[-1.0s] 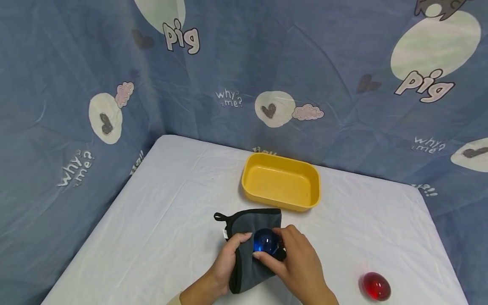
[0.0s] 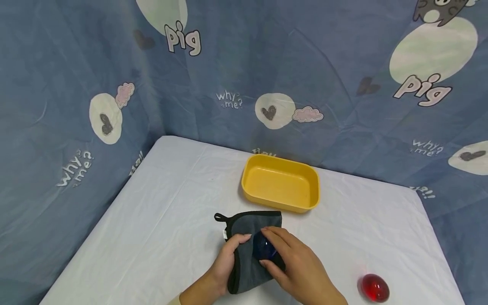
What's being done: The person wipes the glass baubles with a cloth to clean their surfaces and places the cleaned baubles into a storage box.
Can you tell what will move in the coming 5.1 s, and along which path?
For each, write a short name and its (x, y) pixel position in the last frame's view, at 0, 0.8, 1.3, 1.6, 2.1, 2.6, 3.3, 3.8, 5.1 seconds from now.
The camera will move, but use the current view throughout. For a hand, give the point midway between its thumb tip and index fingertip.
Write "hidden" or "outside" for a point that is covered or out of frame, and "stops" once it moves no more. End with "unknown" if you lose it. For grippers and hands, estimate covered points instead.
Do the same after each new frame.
right hand: (253, 245) (260, 243) (257, 249) (260, 245) (256, 243) (257, 251) (265, 243) (260, 243) (258, 239)

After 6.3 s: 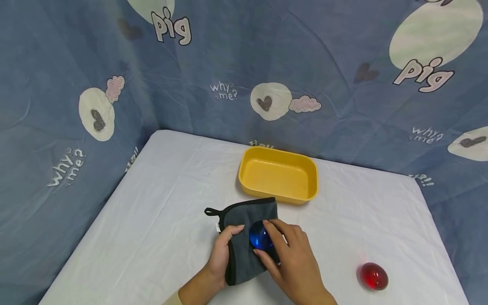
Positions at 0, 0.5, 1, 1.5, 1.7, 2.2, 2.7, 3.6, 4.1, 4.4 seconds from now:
right hand: (251, 235) (255, 235) (254, 234) (256, 236) (258, 236) (258, 234) (253, 239) (262, 232) (254, 238) (257, 236)

